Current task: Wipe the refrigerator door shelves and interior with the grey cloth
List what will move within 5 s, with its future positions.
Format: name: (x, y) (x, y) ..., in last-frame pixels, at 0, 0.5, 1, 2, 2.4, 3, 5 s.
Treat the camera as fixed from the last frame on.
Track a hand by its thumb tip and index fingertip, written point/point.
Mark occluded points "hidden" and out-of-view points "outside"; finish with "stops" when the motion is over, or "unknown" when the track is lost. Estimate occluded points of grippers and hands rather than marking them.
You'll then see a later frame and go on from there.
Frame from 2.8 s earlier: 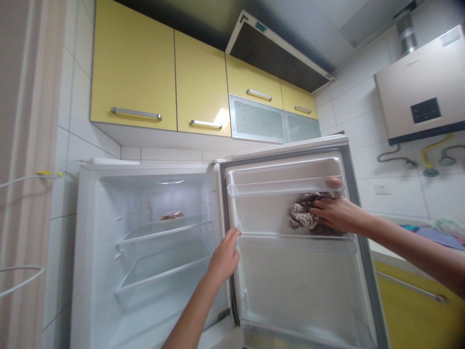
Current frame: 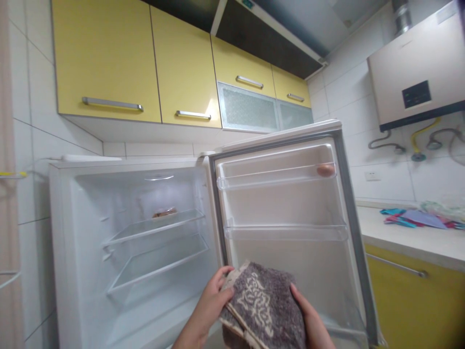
grey patterned cloth: (264, 305) (270, 306) (276, 301) (222, 193) (228, 190) (305, 167) (285, 187)
left hand: (234, 291)/(235, 271) (243, 285)/(234, 279) (254, 309)/(251, 288) (208, 186)/(214, 184) (243, 187)/(225, 179) (328, 194)/(336, 165) (272, 179)/(276, 179)

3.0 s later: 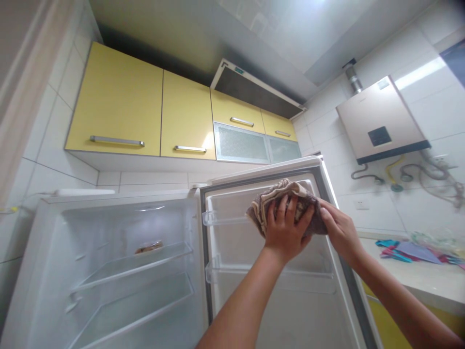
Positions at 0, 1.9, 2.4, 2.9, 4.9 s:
grey patterned cloth: (286, 206) (271, 224) (212, 212) (248, 202) (240, 205)
left hand: (309, 233)/(311, 206) (258, 215)/(263, 215) (213, 206)/(209, 202) (259, 203)/(255, 199) (245, 210)/(244, 204)

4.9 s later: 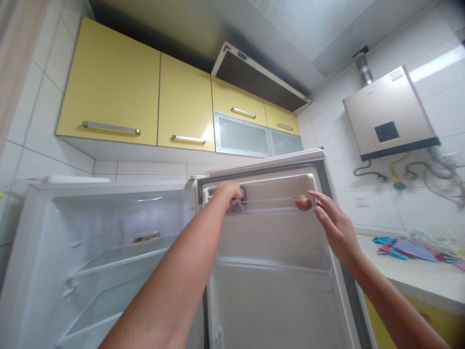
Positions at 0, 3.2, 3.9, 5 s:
grey patterned cloth: (238, 199) (305, 214) (258, 219) outside
left hand: (243, 204)/(243, 198) (293, 205)/(298, 204) (244, 209)/(250, 209) outside/(97, 348)
right hand: (317, 208)/(309, 194) (326, 205)/(310, 195) (319, 203)/(310, 193) (230, 341)/(224, 314)

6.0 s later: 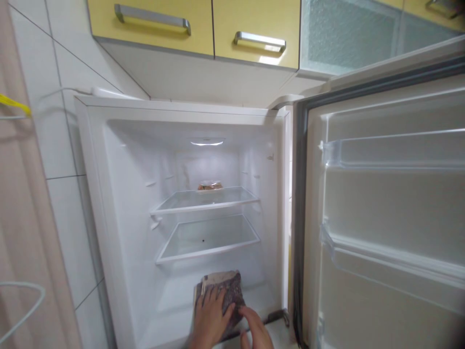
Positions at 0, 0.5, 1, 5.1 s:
grey patterned cloth: (220, 299) (219, 300) (218, 285) (181, 300)
left hand: (230, 305)/(226, 289) (173, 332)/(175, 313) (168, 341)/(176, 320) (164, 338)/(169, 315)
right hand: (244, 331)/(237, 312) (201, 310)/(206, 296) (214, 285)/(218, 274) (152, 344)/(152, 317)

